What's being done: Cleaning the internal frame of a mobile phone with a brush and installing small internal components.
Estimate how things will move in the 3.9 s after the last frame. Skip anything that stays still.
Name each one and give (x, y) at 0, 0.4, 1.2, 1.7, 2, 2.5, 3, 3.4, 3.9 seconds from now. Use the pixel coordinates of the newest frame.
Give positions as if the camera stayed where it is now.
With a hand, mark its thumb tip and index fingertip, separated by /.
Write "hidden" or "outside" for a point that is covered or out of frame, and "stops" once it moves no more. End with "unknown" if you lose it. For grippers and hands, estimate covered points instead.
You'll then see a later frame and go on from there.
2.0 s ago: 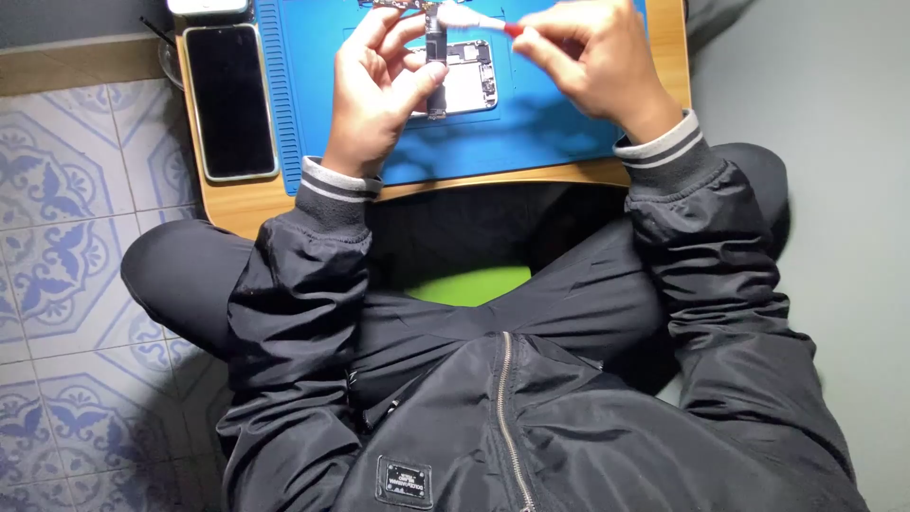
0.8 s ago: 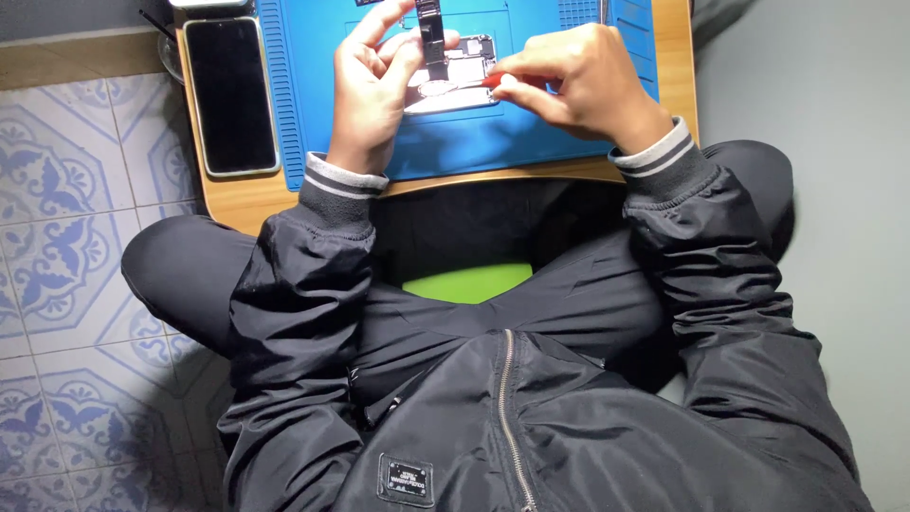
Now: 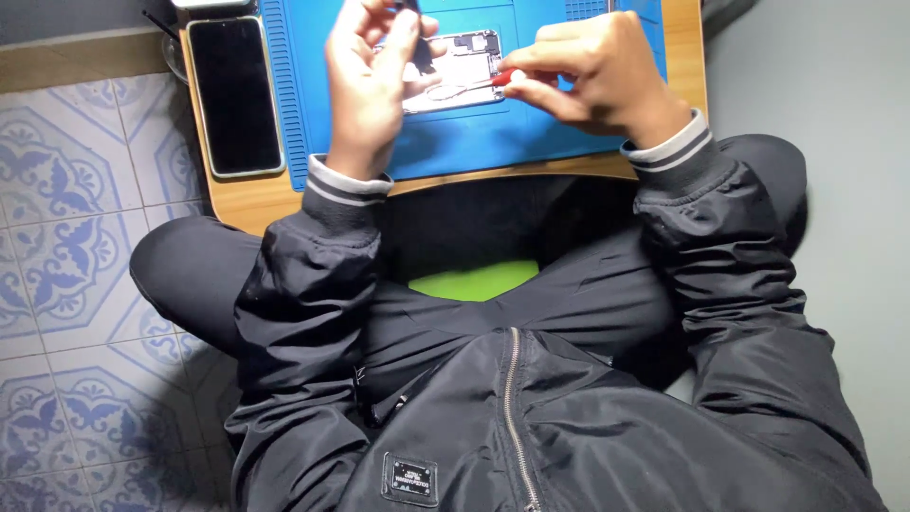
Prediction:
red and white toothbrush: (499, 80) (493, 80) (487, 76) (492, 74) (492, 75) (491, 58) (508, 40) (506, 45) (514, 20)
L-shaped phone logic board: (415, 23) (432, 25) (436, 18) (427, 20) (424, 21) (434, 36) (446, 38) stops
left hand: (411, 19)/outside (434, 34)/(432, 11) (443, 46)/(440, 19) (432, 49)/(430, 21) (432, 48)/(428, 21) (427, 36)/(438, 27) (464, 79)/(450, 19) (465, 85)/(455, 36) (469, 85)/(458, 29)
right hand: (503, 83)/(506, 69) (497, 80)/(499, 68) (492, 74)/(497, 66) (496, 77)/(500, 67) (496, 74)/(502, 68) (495, 61)/(500, 52) (512, 44)/(510, 38) (512, 52)/(508, 45) (518, 27)/(519, 12)

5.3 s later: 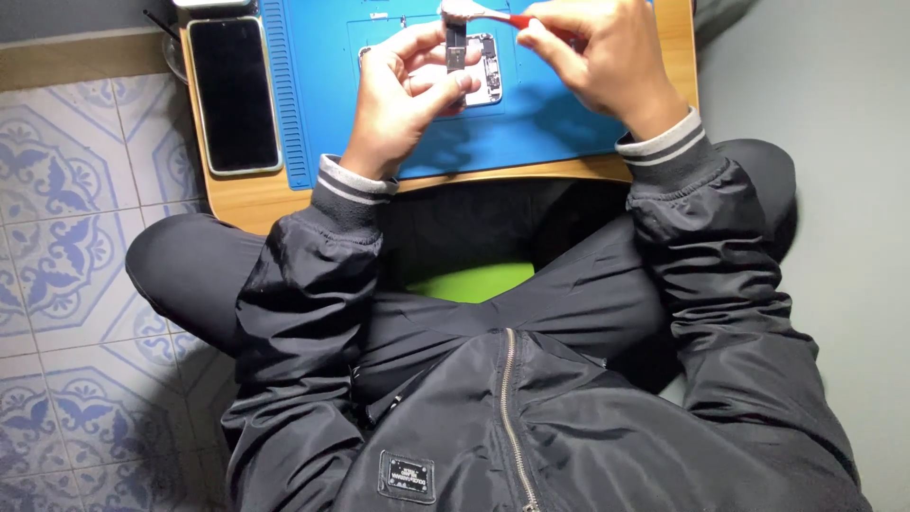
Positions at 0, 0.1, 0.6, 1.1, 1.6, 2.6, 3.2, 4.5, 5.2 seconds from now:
red and white toothbrush: (518, 21) (509, 67) (518, 32) outside (559, 8) (529, 22) (507, 61) (505, 77) (503, 111)
L-shaped phone logic board: (455, 46) (453, 46) (455, 50) (459, 47) (477, 47) (443, 56) (450, 57) (446, 56) (433, 58)
left hand: (470, 84)/(459, 29) (460, 90)/(456, 37) (469, 87)/(461, 34) (469, 93)/(460, 39) (447, 85)/(481, 43) (440, 77)/(442, 26) (458, 90)/(448, 29) (450, 108)/(441, 28) (430, 57)/(428, 30)
right hand: (522, 40)/(520, 31) (515, 75)/(513, 66) (524, 42)/(526, 38) outside (513, 47)/(509, 49) (539, 23)/(530, 20) (514, 64)/(505, 60) (514, 81)/(508, 77) (515, 108)/(512, 99)

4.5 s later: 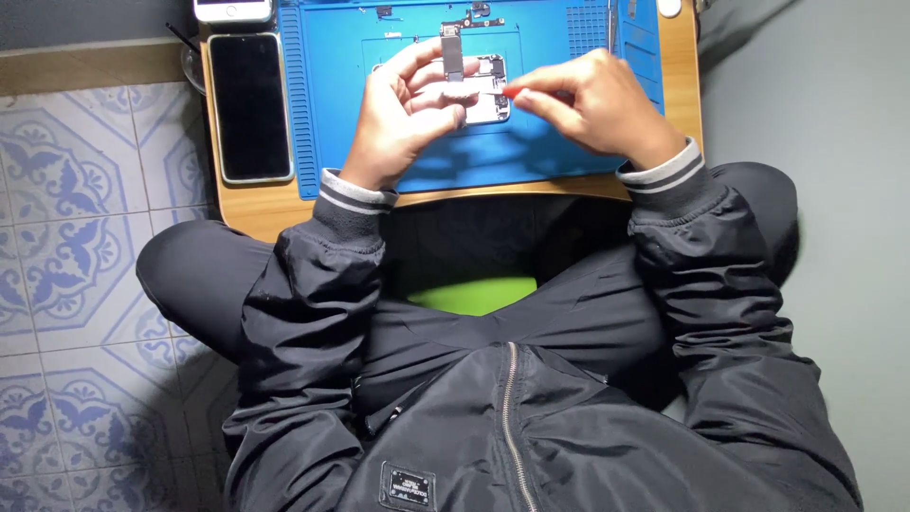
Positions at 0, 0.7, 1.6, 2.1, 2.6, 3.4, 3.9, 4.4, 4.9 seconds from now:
red and white toothbrush: (510, 91) (507, 123) (532, 48) (508, 62) (500, 74) (496, 89) (517, 60) (518, 55) (506, 73)
L-shaped phone logic board: (454, 70) (441, 72) (461, 81) (446, 86) stops
left hand: (455, 120)/(450, 43) (438, 70)/(437, 45) (472, 110)/(460, 56) (473, 107)/(461, 56) (480, 102)/(469, 45) (482, 105)/(468, 34) (477, 101)/(476, 64) (474, 103)/(464, 50) (483, 106)/(482, 64)
right hand: (519, 96)/(513, 91) (519, 122)/(517, 112) (534, 54)/(530, 43) (517, 69)/(508, 58) (506, 83)/(500, 71) (500, 98)/(494, 81) (520, 70)/(517, 55) (523, 63)/(520, 51) (507, 82)/(507, 69)

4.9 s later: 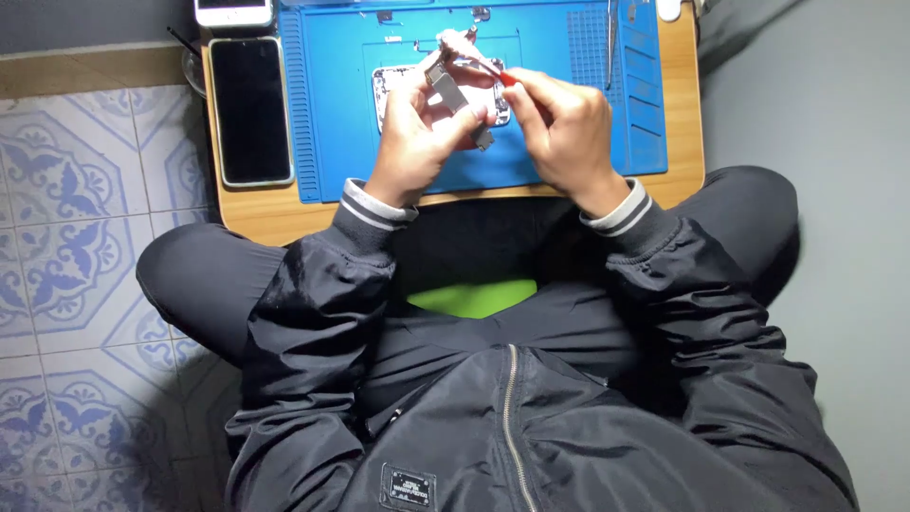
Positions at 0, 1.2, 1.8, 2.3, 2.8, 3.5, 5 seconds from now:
red and white toothbrush: (506, 78) (509, 100) (520, 108) (515, 120) (528, 83) (524, 94) (528, 98)
L-shaped phone logic board: (449, 92) (458, 114) (466, 128) (461, 130) (463, 95) (473, 83) (473, 85)
left hand: (482, 111)/(482, 69) (482, 132)/(489, 100) (483, 151)/(498, 99) (472, 150)/(489, 92) (475, 124)/(437, 21) (489, 146)/(457, 27) (484, 146)/(468, 29)
right hand: (507, 87)/(507, 73) (515, 106)/(505, 97) (534, 108)/(524, 105) (526, 123)/(519, 115) (533, 89)/(527, 82) (532, 101)/(529, 93) (537, 104)/(530, 98)

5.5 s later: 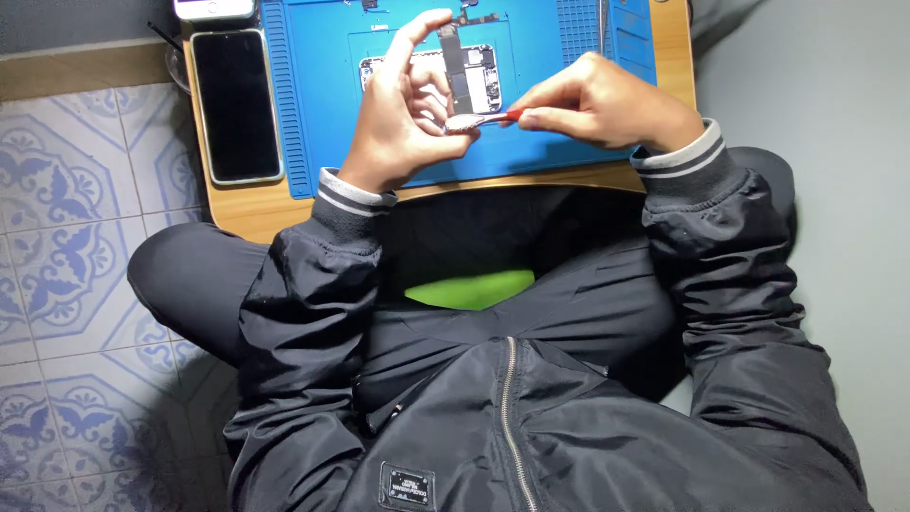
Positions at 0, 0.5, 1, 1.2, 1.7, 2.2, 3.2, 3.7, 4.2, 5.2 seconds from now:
red and white toothbrush: (513, 115) (515, 75) (519, 59) (512, 96) (521, 76) (527, 43) (506, 102) (510, 58) (524, 49) (519, 81)
right hand: (525, 126)/(513, 120) (522, 83)/(514, 75) (524, 67)/(517, 57) (525, 105)/(512, 98) (530, 88)/(521, 81) (530, 52)/(525, 39) (516, 114)/(504, 107) (511, 69)/(507, 57) (526, 59)/(519, 49) (528, 93)/(515, 88)

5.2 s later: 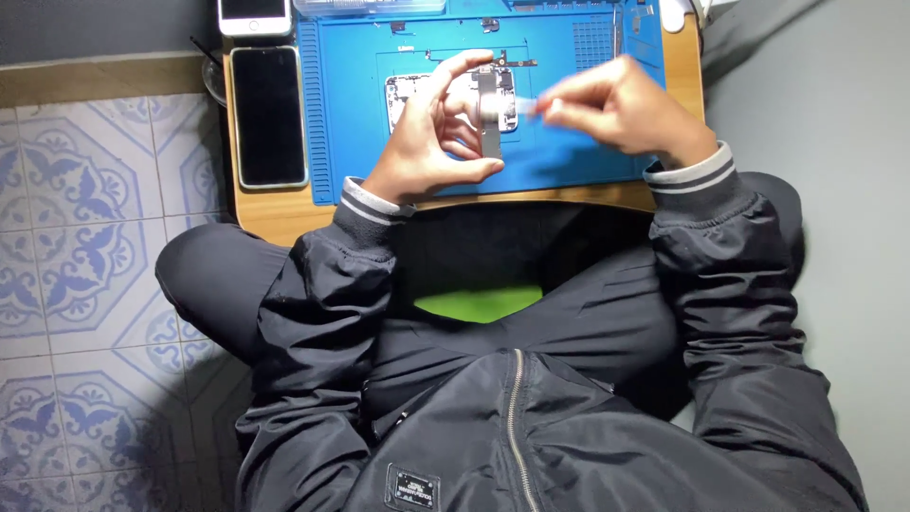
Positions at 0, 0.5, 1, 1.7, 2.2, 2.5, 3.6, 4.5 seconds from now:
red and white toothbrush: (542, 105) (545, 120) (545, 102) (548, 77) (569, 44) (570, 52) (542, 71) (551, 34)
L-shaped phone logic board: (488, 107) (491, 112) (488, 113) (488, 109) (483, 92) (509, 114) (501, 129) (405, 44)
left hand: (491, 170)/(484, 51) (494, 174)/(487, 57) (495, 170)/(486, 57) (493, 168)/(479, 51) (498, 151)/(468, 35) (516, 177)/(503, 65) (529, 178)/(500, 87) (410, 63)/(405, 28)
right hand: (550, 117)/(538, 112) (555, 129)/(546, 128) (551, 116)/(544, 107) (549, 87)/(544, 77) (567, 61)/(550, 53) (542, 79)/(539, 88) (523, 90)/(530, 111) (545, 45)/(534, 54)

